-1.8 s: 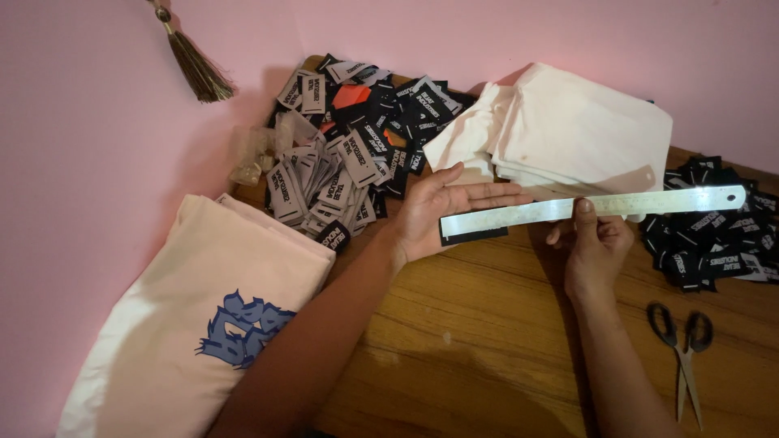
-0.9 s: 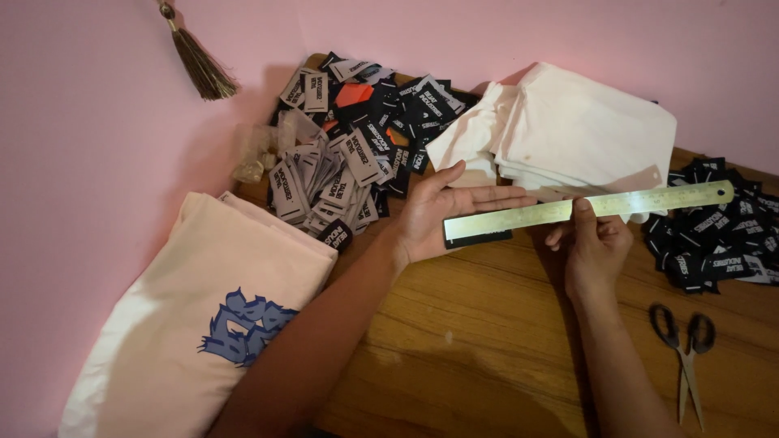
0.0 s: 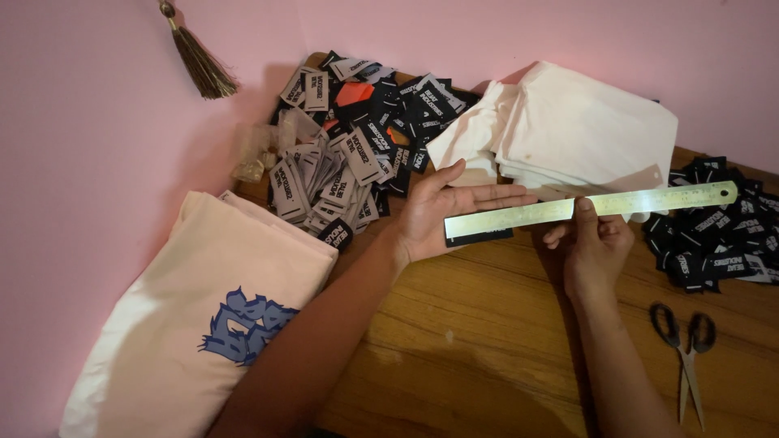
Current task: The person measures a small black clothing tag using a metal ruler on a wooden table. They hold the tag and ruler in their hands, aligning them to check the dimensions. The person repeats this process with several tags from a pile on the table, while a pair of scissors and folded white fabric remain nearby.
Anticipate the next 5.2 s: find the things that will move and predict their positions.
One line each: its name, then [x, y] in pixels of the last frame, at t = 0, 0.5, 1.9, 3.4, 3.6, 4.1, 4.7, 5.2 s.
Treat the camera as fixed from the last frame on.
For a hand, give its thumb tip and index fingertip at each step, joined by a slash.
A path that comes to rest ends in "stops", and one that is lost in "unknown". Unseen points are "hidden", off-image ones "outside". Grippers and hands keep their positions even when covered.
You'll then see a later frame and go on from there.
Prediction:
metal ruler: [592, 207] [592, 206] [592, 207] [631, 208] [635, 208] [632, 258] [641, 309] [643, 310]
small black clothing tag: [480, 236] [479, 236] [479, 237] [474, 221] [471, 219] [471, 217] [476, 202] [488, 203]
left hand: [451, 160]/[515, 190] [452, 159]/[516, 191] [450, 159]/[516, 190] [473, 206]/[512, 179] [487, 213]/[507, 173] [487, 208]/[511, 175] [466, 218]/[494, 163] [484, 201]/[489, 168]
right hand: [588, 202]/[574, 203] [587, 204]/[576, 208] [586, 206]/[573, 208] [630, 197]/[619, 192] [637, 199]/[626, 194] [527, 220]/[548, 199] [538, 217]/[531, 211] [548, 214]/[541, 210]

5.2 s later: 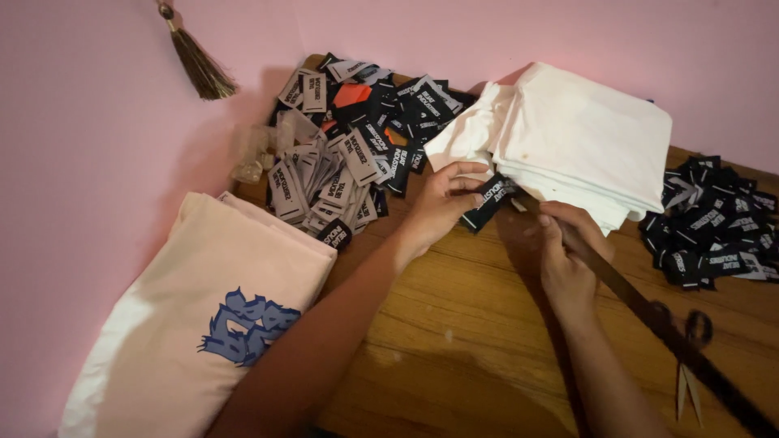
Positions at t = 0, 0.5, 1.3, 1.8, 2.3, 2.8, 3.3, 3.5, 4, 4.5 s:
metal ruler: [639, 307] [641, 304] [641, 304] [641, 285] [633, 312] [621, 313] [627, 273] [633, 265] [631, 246] [628, 243]
small black clothing tag: [486, 202] [480, 207] [482, 202] [479, 202] [486, 206] [488, 214] [485, 208] [485, 216] stops
left hand: [481, 201]/[486, 168] [481, 194]/[485, 167] [472, 196]/[476, 188] [488, 200]/[482, 166] [496, 202]/[491, 199] [501, 206]/[499, 197] [500, 202]/[505, 195] [503, 216]/[511, 197] [497, 203]/[504, 197] [499, 199]/[508, 194]
right hand: [544, 213]/[538, 208] [533, 221]/[527, 214] [548, 214]/[547, 206] [530, 214]/[550, 206] [514, 227]/[530, 220] [522, 224]/[532, 219] [522, 224]/[537, 214] [527, 221]/[543, 209] stops

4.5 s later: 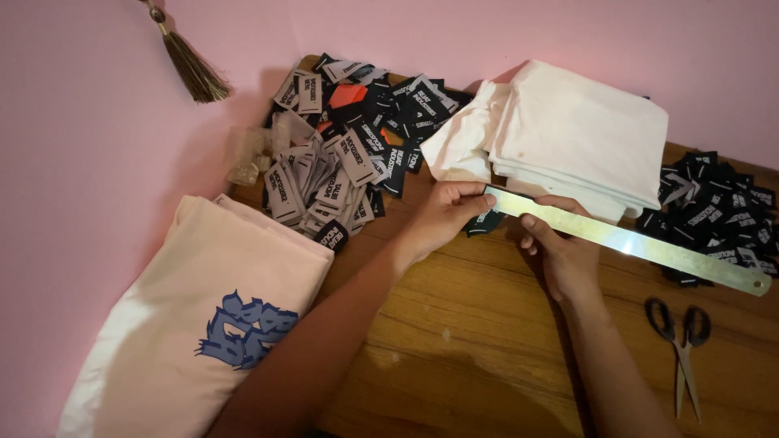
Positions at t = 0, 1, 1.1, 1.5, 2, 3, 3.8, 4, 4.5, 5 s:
metal ruler: [624, 241] [623, 243] [618, 241] [603, 222] [598, 221] [568, 132] [548, 81] [542, 73] [524, 48] [520, 52]
small black clothing tag: [486, 219] [488, 220] [485, 218] [478, 212] [465, 216] [426, 197] [426, 167] [421, 166] [415, 159] [413, 160]
folded white fabric stack: [567, 137] [567, 137] [567, 137] [567, 137] [567, 137] [567, 137] [564, 151] [563, 151] [571, 174] [536, 246]
left hand: [495, 199]/[504, 193] [501, 194]/[510, 193] [499, 193]/[507, 191] [488, 183]/[497, 180] [489, 194]/[497, 188] [419, 170]/[422, 172] [408, 143]/[413, 132] [404, 141]/[411, 129] [392, 138]/[395, 133] [389, 146]/[390, 143]
right hand: [522, 218]/[535, 202] [524, 218]/[538, 200] [523, 221]/[542, 194] [561, 201]/[561, 192] [562, 201]/[563, 194] [676, 223]/[691, 211] [604, 148]/[629, 161] [596, 151]/[615, 162] [570, 177]/[638, 166] [565, 295]/[651, 192]

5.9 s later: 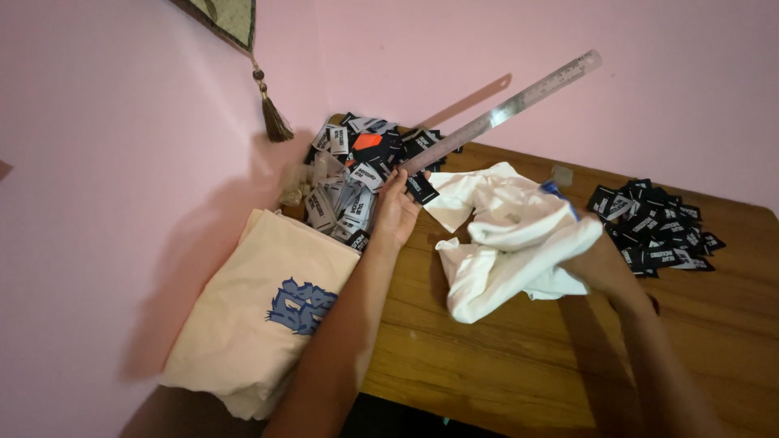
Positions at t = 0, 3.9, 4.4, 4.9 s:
metal ruler: [500, 113] [494, 192] stops
small black clothing tag: [420, 187] [431, 209] [433, 209] [437, 204]
left hand: [404, 171]/[404, 171] [428, 198]/[427, 174] [432, 194]/[424, 177] [431, 188]/[426, 176]

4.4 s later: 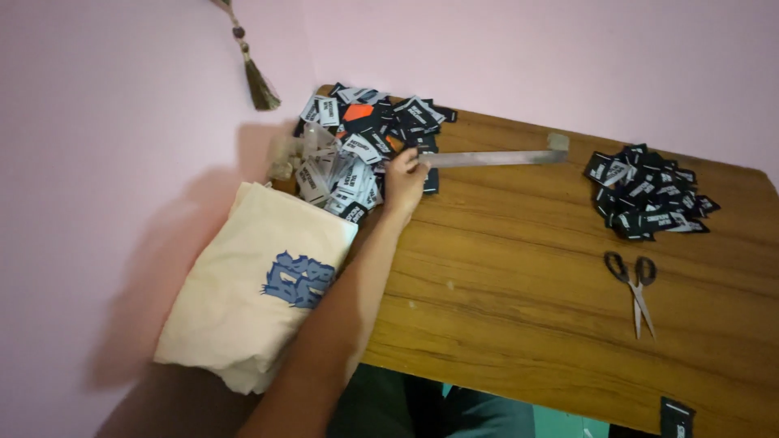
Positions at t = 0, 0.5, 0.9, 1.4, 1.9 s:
metal ruler: [493, 158] [494, 159] [427, 145] [375, 155] [374, 148]
small black clothing tag: [430, 178] [433, 173] [363, 154] [299, 164] [307, 161]
folded cream shirt with blue print: [258, 282] [258, 282] [258, 282] [261, 297] [257, 318]
left hand: [428, 163]/[420, 145] [427, 155]/[422, 145] [351, 131]/[352, 122] [301, 146]/[300, 133] [300, 137]/[304, 129]

